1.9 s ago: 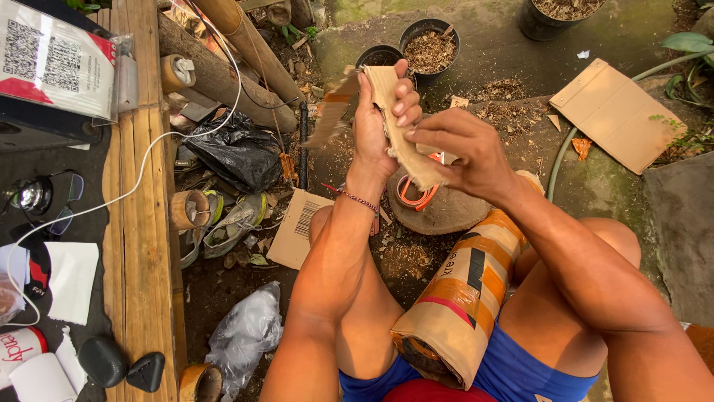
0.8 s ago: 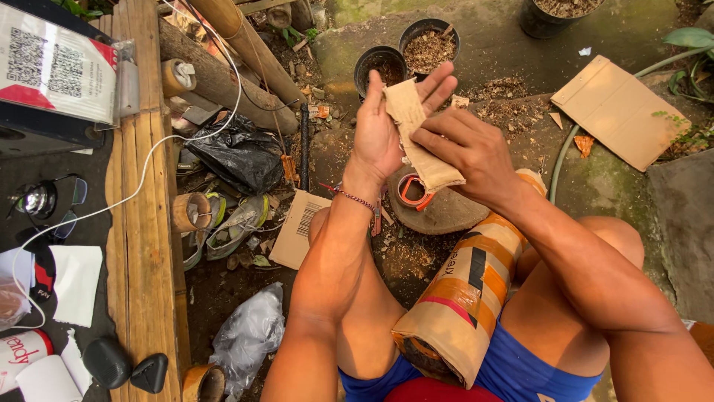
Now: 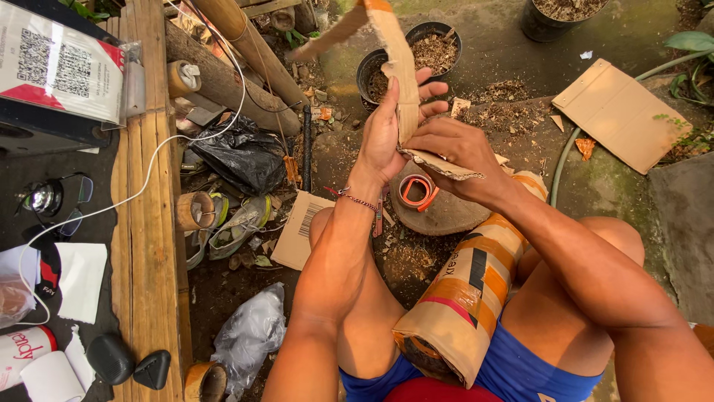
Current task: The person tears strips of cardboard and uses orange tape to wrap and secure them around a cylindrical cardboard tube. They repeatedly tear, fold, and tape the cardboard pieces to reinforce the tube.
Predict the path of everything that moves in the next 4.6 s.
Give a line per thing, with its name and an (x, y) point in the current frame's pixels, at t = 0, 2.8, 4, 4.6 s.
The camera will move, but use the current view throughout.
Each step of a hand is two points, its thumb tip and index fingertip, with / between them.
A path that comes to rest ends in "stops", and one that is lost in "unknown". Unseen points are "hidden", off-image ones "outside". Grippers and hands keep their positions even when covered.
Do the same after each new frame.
taped cardboard tube: (471, 285) (518, 336) outside outside
long torn cardboard strip: (402, 78) hidden hidden outside
left hand: (389, 78)/(429, 66) (463, 285)/(453, 256) (468, 356)/(429, 251) (477, 346)/(453, 250)

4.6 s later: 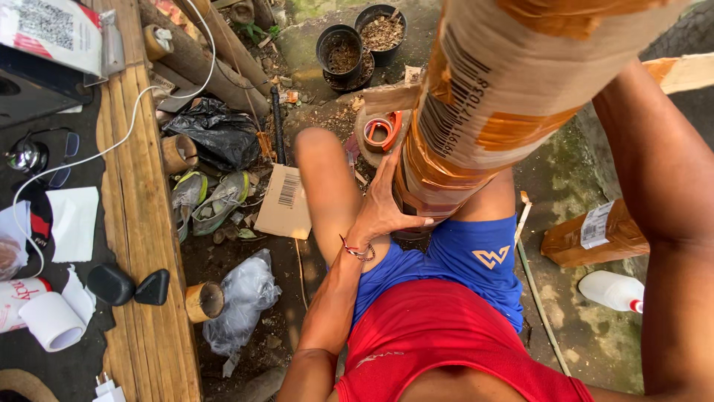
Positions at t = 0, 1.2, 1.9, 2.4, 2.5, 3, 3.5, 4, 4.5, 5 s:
taped cardboard tube: (491, 95) (479, 107) (449, 98) (426, 110) (427, 111) (430, 109) (427, 98) (413, 101) (439, 92) (459, 82)
long torn cardboard strip: (675, 73) hidden (617, 149) (552, 178) (520, 178) (478, 196) (437, 251) (401, 257) (341, 159) (313, 139)
left hand: (431, 220)/(401, 140) (369, 151)/(363, 136) (437, 193)/(368, 121) (428, 169)/(369, 108) (428, 168)/(369, 108) (430, 163)/(376, 108) (426, 176)/(380, 120) (353, 184)/(380, 163) (359, 178)/(383, 160) (391, 144)/(403, 138)
right hand: (509, 35)/(520, 17) (485, 199)/(464, 152) (465, 170)/(476, 148) (480, 166)/(498, 155) (502, 184)/(500, 167) (490, 239)/(499, 233) (384, 202)/(384, 178) (353, 193)/(371, 166) (305, 235)/(335, 191) (528, 188)/(483, 186)

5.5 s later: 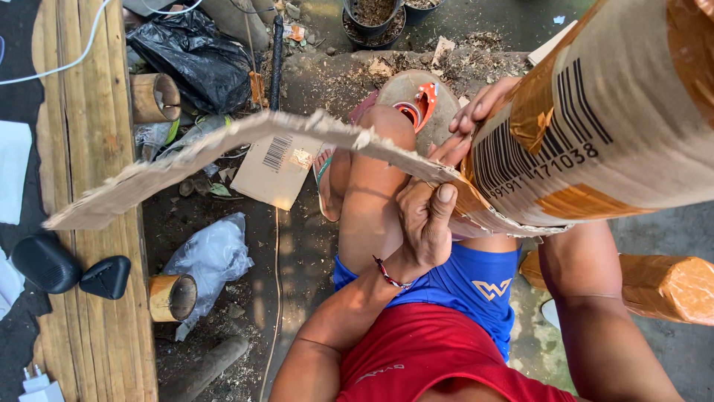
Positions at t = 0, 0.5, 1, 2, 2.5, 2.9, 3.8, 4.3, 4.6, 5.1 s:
taped cardboard tube: (569, 140) (584, 156) (581, 140) (583, 147) (568, 136) (558, 158) (560, 200) (564, 179) (500, 204) (500, 204)
long torn cardboard strip: (363, 143) (443, 136) (444, 126) (470, 151) (460, 156) (463, 163) (471, 180) (463, 175) (414, 208) (348, 271)
left hand: (450, 183)/(463, 148) (451, 175)/(454, 182) (452, 167)/(451, 171) (461, 181)/(454, 175) (435, 146)/(449, 132) (453, 139)/(480, 108) (463, 150)/(488, 135) (459, 138)/(468, 120) (363, 180)/(357, 162) (350, 282)/(344, 277)
right hand: (536, 101)/(486, 111) (525, 132)/(486, 127) (476, 86)/(469, 21) (491, 108)/(474, 110) (479, 104)/(459, 100) (489, 110)/(483, 90) (581, 116)/(511, 133) (566, 117)/(511, 115) (629, 149)/(622, 98) (363, 283)/(365, 264)

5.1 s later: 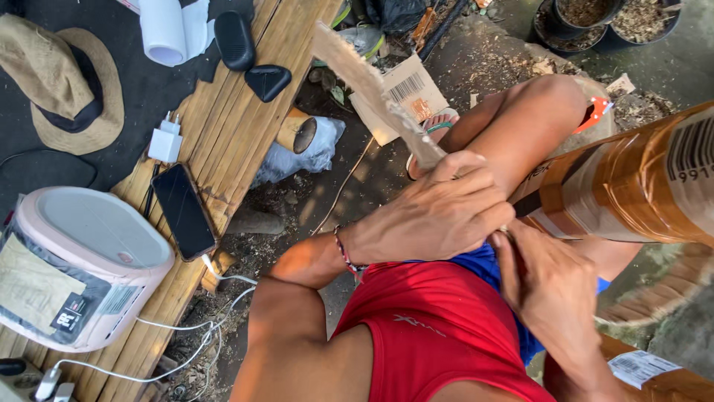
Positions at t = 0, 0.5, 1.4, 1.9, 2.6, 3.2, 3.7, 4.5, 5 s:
long torn cardboard strip: (491, 218) (485, 240) (444, 189) (445, 194) (456, 191) (476, 85) (440, 130) (395, 116) (409, 125)
utility knife: hidden hidden (479, 120) (479, 120) (492, 125) (399, 108) (431, 157) (378, 149) (391, 148)
left hand: (491, 226)/(493, 218) (480, 242)/(488, 230) (414, 158)/(409, 153) (476, 131)/(475, 123) (493, 133)/(494, 131) (403, 130)/(409, 123) (407, 180)/(412, 163) (370, 176)/(363, 170) (382, 175)/(371, 178)
right hand: (491, 238)/(505, 223) (479, 252)/(487, 250) (472, 215)/(485, 229) (475, 222)/(483, 233) (487, 217)/(499, 227) (507, 133)/(507, 149) (449, 140)/(458, 147) (406, 129)/(415, 131) (415, 140)/(420, 138)

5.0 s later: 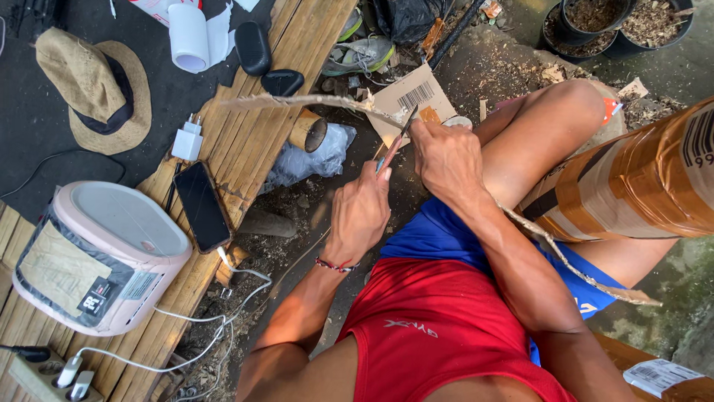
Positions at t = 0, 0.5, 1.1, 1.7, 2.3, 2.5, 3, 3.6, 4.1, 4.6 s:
taped cardboard tube: (630, 179) (630, 179) (630, 179) (630, 179) (630, 179) (630, 179) (630, 179) (630, 179) (630, 179) (685, 118)
long torn cardboard strip: (413, 125) (419, 140) (498, 212) (532, 232) (548, 263) (574, 270) (622, 345) (594, 351) outside outside
utility knife: (394, 144) (389, 169) (399, 167) (396, 169) hidden hidden hidden hidden hidden hidden
short cardboard strip: hidden hidden hidden (337, 128) (389, 182) stops
left hand: (387, 172)/(376, 176) (389, 184)/(379, 187) (393, 185)/(382, 187) (387, 194)/(377, 198) (405, 202)/(405, 174) (445, 219)/(448, 204) (494, 257)/(493, 247) (526, 245)/(528, 240) (531, 132)/(539, 122) (611, 90)/(613, 95)
right hand: (418, 139)/(423, 137) (426, 151)/(433, 155) (422, 169)/(425, 163) (415, 170)/(418, 169) (421, 206)/(427, 193) (448, 223)/(460, 205) (532, 277)/(536, 270) (520, 276)/(526, 288) outside outside

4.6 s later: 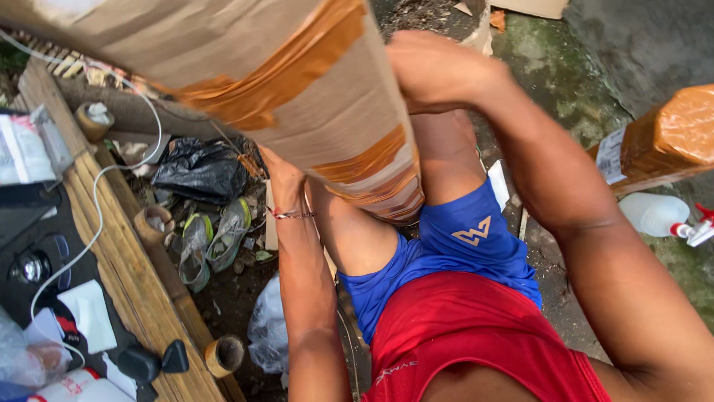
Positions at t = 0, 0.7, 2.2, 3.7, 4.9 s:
taped cardboard tube: (307, 95) (377, 102) (372, 95) (402, 80) (427, 70)
long torn cardboard strip: (481, 115) (441, 165) (414, 170) (387, 183) (379, 170)
left hand: (285, 112)/(295, 107) (302, 166)/(298, 129) (403, 167)/(307, 118) (380, 182)/(321, 127) (352, 152)/(346, 133)
right hand: (379, 98)/(380, 83) (441, 164)/(426, 127) (400, 241)/(419, 221) (459, 30)/(435, 37) (386, 49)/(361, 77)

